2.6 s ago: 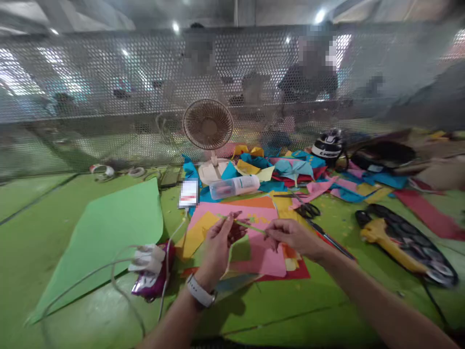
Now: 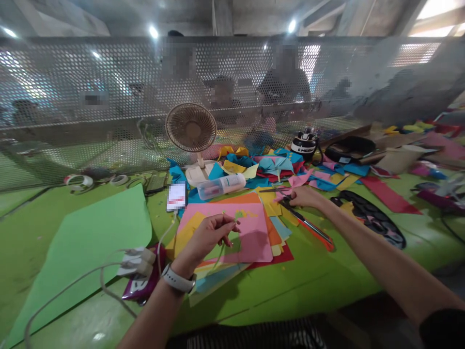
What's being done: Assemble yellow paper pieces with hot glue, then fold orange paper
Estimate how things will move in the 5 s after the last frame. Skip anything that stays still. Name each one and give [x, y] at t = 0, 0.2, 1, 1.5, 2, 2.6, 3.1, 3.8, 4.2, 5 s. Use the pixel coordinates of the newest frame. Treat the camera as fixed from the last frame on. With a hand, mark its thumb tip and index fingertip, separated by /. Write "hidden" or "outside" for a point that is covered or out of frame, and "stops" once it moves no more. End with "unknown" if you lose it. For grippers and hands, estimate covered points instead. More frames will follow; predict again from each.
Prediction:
black-handled scissors: [288, 199] [290, 196] [264, 239] [265, 244] [265, 241] stops
thin light green paper strip: [223, 246] [225, 243] [235, 247] [234, 248] [237, 250] [239, 248] [241, 243] [242, 237] stops
left hand: [236, 223]/[237, 225] [236, 224]/[235, 228] [239, 223]/[239, 230] [240, 223]/[242, 233] [242, 226]/[244, 233] [243, 226]/[245, 233] [243, 224]/[246, 230] stops
right hand: [292, 203]/[296, 205] [293, 200]/[300, 202] [264, 243]/[269, 253] [262, 252]/[270, 254] [261, 248]/[272, 254] [265, 256]/[274, 254] [263, 250]/[273, 254] stops

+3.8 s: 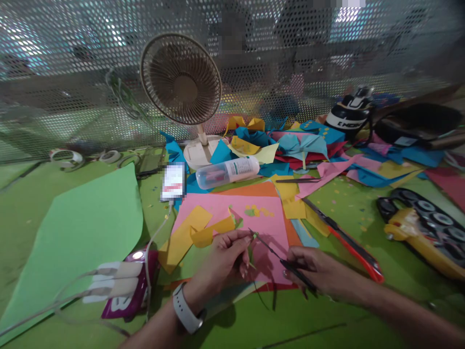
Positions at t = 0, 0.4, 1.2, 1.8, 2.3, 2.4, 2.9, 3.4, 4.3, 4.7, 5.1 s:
thin light green paper strip: [251, 254] [251, 254] [251, 254] [248, 266] [251, 265] [252, 265] [252, 245] [257, 262] [255, 260] [256, 260] [258, 267]
right hand: [280, 270]/[291, 275] [280, 274]/[291, 275] [280, 272]/[293, 273] [279, 275]/[291, 274] [281, 277]/[294, 278] [282, 281]/[294, 279] [282, 279]/[294, 278] [282, 285]/[293, 279] [281, 281]/[294, 277] [282, 279]/[293, 276] [281, 276]/[294, 273]

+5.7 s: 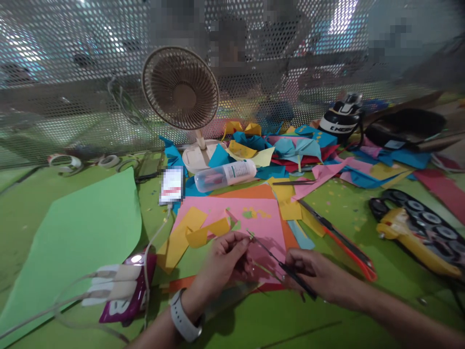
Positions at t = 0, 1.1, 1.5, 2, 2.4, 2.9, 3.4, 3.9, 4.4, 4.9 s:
thin light green paper strip: [256, 264] [252, 263] [252, 263] [249, 262] [252, 266] [252, 265] [252, 267] [246, 261] [252, 269] [252, 269]

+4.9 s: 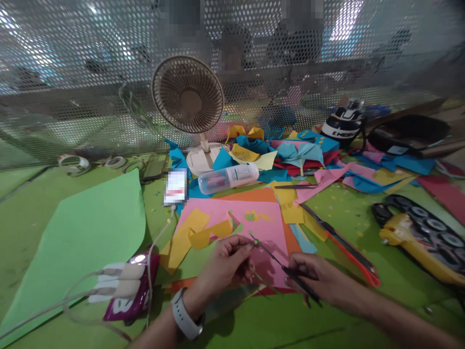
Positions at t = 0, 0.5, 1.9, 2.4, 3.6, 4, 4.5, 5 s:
thin light green paper strip: [254, 270] [251, 269] [252, 268] [251, 263] [253, 260] [253, 260] [250, 261] [254, 269]

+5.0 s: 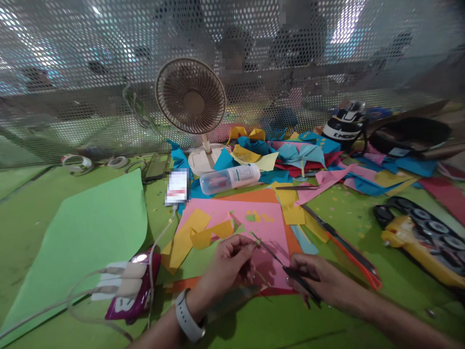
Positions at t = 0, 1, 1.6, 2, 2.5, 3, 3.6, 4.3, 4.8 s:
black-handled scissors: [287, 269] [287, 268] [287, 270] [287, 271] [287, 266] [287, 267] [290, 276] stops
thin light green paper strip: [255, 269] [255, 268] [255, 268] [255, 268] [253, 255] [258, 248] [252, 276] [251, 282] [252, 282]
left hand: [257, 244]/[257, 251] [258, 245]/[257, 250] [256, 243]/[257, 249] [257, 243]/[257, 249] [254, 244]/[257, 247] [251, 242]/[256, 241] [255, 249]/[253, 264] stops
right hand: [283, 282]/[297, 281] [283, 281]/[296, 280] [283, 284]/[297, 284] [283, 287]/[297, 283] [283, 281]/[298, 280] [285, 282]/[297, 280] [287, 292]/[299, 287] [287, 300]/[297, 288] [286, 295]/[297, 289]

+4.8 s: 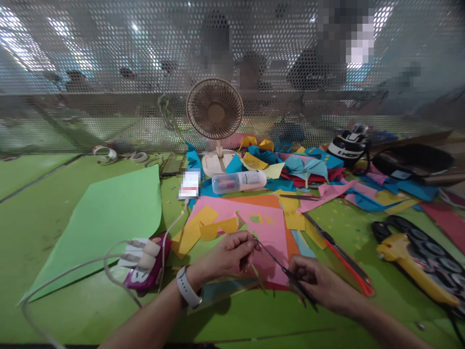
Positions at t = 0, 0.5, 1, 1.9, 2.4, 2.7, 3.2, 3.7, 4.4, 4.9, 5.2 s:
thin light green paper strip: [254, 268] [249, 255] [246, 261] [248, 257] stops
left hand: [260, 241]/[253, 255] [257, 238]/[254, 251] [255, 236]/[255, 247] [256, 234]/[252, 242] [257, 237]/[255, 243] [258, 239]/[257, 243] [258, 236]/[259, 241] [257, 236]/[260, 242] [258, 236]/[259, 244] stops
right hand: [283, 284]/[293, 283] [283, 280]/[294, 278] [281, 278]/[293, 278] [285, 272]/[294, 284] [282, 276]/[295, 284] [282, 277]/[294, 282] [282, 275]/[295, 281] [281, 274]/[293, 280] [280, 272]/[293, 280] [281, 274]/[292, 279] [282, 276]/[293, 281]

